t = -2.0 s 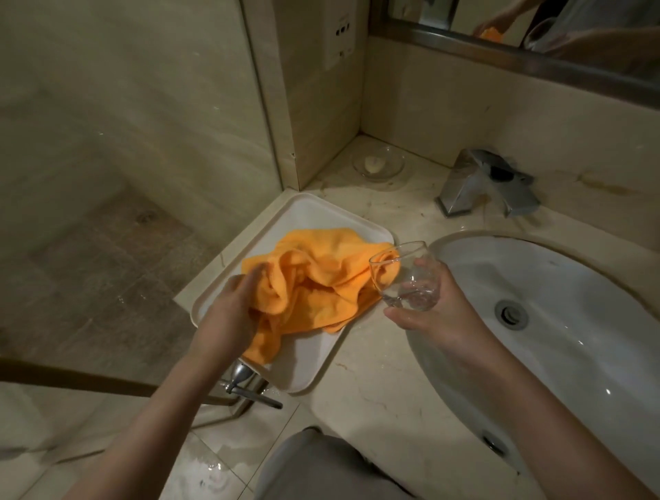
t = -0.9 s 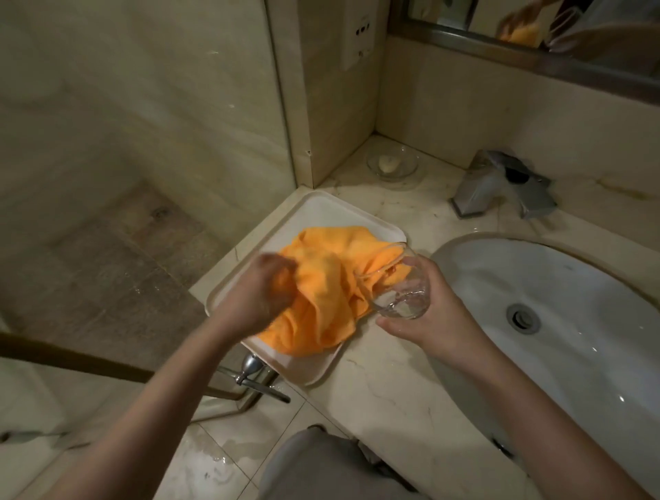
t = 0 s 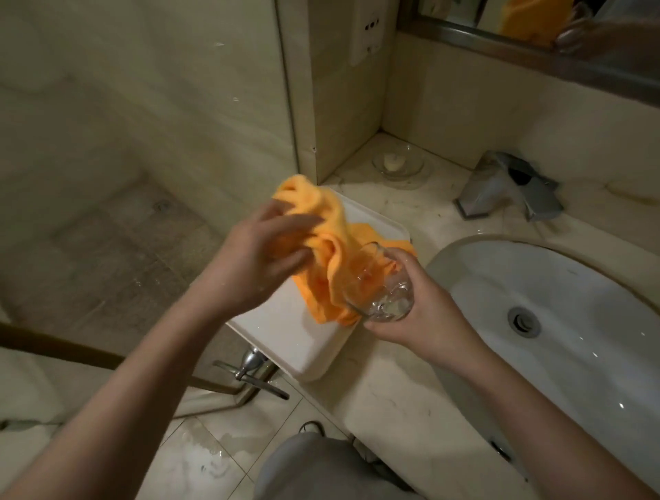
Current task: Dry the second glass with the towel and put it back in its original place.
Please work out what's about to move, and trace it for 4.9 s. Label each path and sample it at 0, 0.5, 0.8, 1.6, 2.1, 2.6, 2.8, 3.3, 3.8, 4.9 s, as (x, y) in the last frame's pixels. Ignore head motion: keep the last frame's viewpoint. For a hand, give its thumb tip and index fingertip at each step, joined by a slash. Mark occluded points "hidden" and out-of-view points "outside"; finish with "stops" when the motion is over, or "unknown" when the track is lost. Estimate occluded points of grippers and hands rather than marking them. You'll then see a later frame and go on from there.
clear drinking glass: (377, 285) (373, 280) (376, 280) (384, 271) (377, 279) (369, 272) (367, 267) (357, 274) (367, 264) (368, 268)
orange towel: (330, 253) (344, 268) (338, 265) (348, 268) (341, 270) (341, 284) (341, 289) (335, 293) (341, 291) (336, 291)
left hand: (316, 249)/(330, 220) (356, 269)/(363, 247) (322, 295)/(364, 242) (338, 282)/(357, 239) (335, 265)/(362, 246) (332, 278)/(354, 262) (331, 277)/(349, 264) (326, 289)/(345, 280) (333, 273)/(359, 253) (338, 277)/(361, 266)
right hand: (361, 323)/(373, 251) (353, 314)/(367, 240) (353, 318)/(365, 240) (365, 308)/(378, 238) (359, 320)/(363, 240) (366, 309)/(374, 223) (363, 305)/(369, 234) (360, 298)/(355, 244) (391, 229)/(371, 230) (377, 254)/(366, 239)

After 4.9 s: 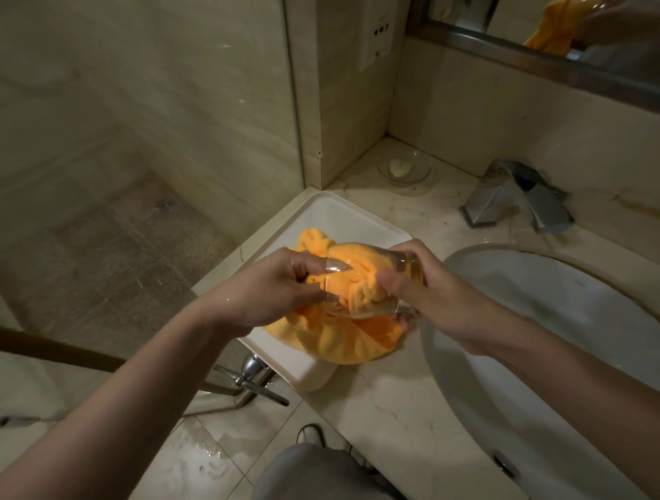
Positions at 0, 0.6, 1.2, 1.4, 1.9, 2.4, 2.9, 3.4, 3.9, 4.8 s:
clear drinking glass: (372, 281) (359, 270) (355, 287) (350, 281) (352, 287) (351, 279) (417, 247) (375, 283) (365, 296) (380, 300)
orange towel: (339, 305) (331, 307) (328, 316) (327, 317) (330, 320) (328, 319) (319, 248) (316, 277) (323, 296) (326, 297)
left hand: (342, 290)/(366, 280) (333, 284)/(341, 287) (330, 292)/(346, 286) (331, 291)/(340, 288) (326, 296)/(345, 297) (340, 288)/(350, 287) (276, 178)/(286, 181) (314, 242)/(320, 228) (347, 264)/(359, 270) (341, 275)/(343, 288)
right hand: (383, 270)/(370, 251) (360, 304)/(353, 235) (353, 321)/(360, 251) (350, 308)/(350, 250) (350, 322)/(349, 253) (363, 295)/(363, 257) (392, 277)/(429, 232) (353, 317)/(383, 275) (340, 326)/(373, 274) (364, 297)/(351, 272)

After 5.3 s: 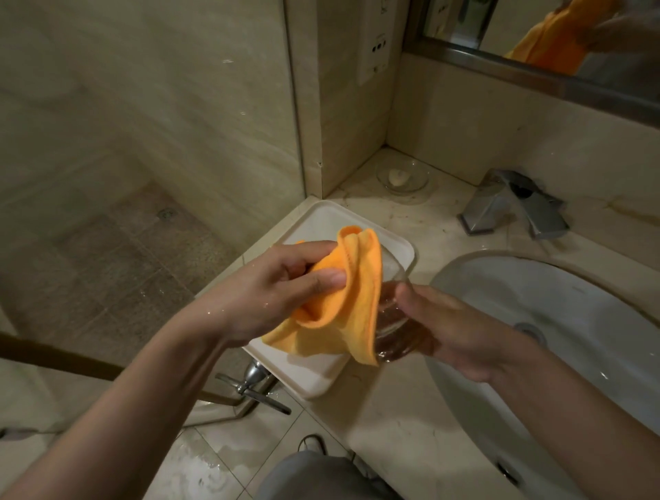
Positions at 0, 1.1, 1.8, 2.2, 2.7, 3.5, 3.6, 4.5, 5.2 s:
clear drinking glass: (388, 309) (394, 291) (407, 287) (413, 311) (407, 317) (392, 235) (378, 239) (364, 238) (360, 233)
orange towel: (335, 299) (330, 294) (333, 289) (345, 302) (327, 305) (342, 281) (335, 283) (335, 283) (344, 285)
left hand: (356, 273)/(349, 290) (348, 265)/(345, 280) (343, 263)/(352, 276) (359, 267)/(382, 274) (338, 265)/(345, 297) (339, 179)/(377, 167) (333, 178)/(375, 205) (307, 167)/(318, 159) (296, 173)/(313, 175)
right hand: (397, 297)/(350, 302) (418, 233)/(357, 261) (430, 224)/(341, 281) (435, 286)/(353, 297) (402, 254)/(313, 303) (375, 260)/(378, 206) (365, 256)/(362, 210) (359, 223)/(374, 185) (386, 206)/(377, 172)

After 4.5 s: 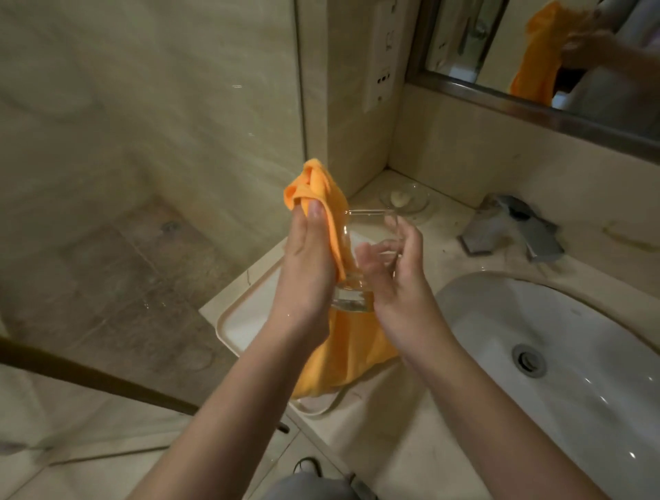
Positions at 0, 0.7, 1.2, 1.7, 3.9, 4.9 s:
clear drinking glass: (369, 257) (365, 252) (361, 262) (385, 245) (349, 238) (364, 237)
orange towel: (340, 299) (351, 302) (339, 307) (359, 299) (337, 318) (332, 298)
left hand: (317, 190)/(327, 182) (308, 195)/(321, 196) (316, 193)/(369, 221) (340, 204)/(354, 173) (357, 239)/(371, 237) (339, 184)/(378, 222)
right hand: (366, 243)/(379, 208) (391, 229)/(382, 196) (385, 243)/(354, 207) (363, 241)/(382, 200) (322, 263)/(363, 194) (367, 231)/(367, 186)

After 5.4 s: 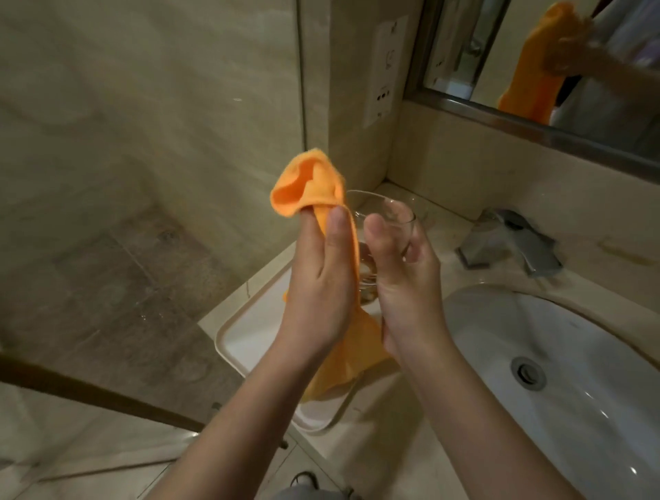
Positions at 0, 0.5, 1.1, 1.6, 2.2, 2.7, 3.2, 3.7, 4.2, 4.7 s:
clear drinking glass: (376, 240) (356, 217) (364, 244) (411, 285) (590, 368) outside hidden hidden hidden hidden
orange towel: (353, 294) (333, 305) (354, 319) (325, 344) (319, 304) (319, 304) (319, 304) hidden hidden hidden
left hand: (341, 201)/(360, 184) (329, 209)/(376, 216) (340, 210)/(348, 207) (330, 264)/(304, 265) (554, 404)/(576, 314) outside outside unknown
right hand: (349, 227)/(366, 205) (353, 219)/(376, 170) (347, 236)/(375, 209) (413, 273)/(415, 245) (567, 342)/(618, 318) outside outside unknown

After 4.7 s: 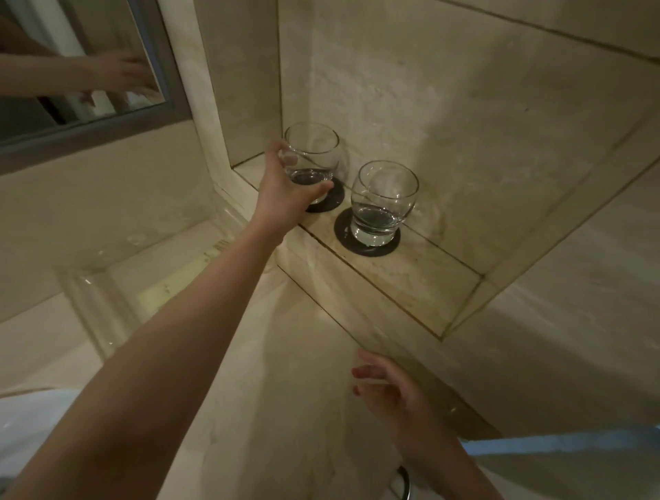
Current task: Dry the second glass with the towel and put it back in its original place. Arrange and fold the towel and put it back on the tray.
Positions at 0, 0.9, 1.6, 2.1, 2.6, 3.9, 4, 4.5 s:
clear drinking glass: (311, 163) (303, 185) hidden hidden hidden hidden hidden hidden
left hand: (330, 182)/(289, 141) outside unknown
right hand: (352, 387)/(351, 358) (241, 432)/(228, 414) outside unknown

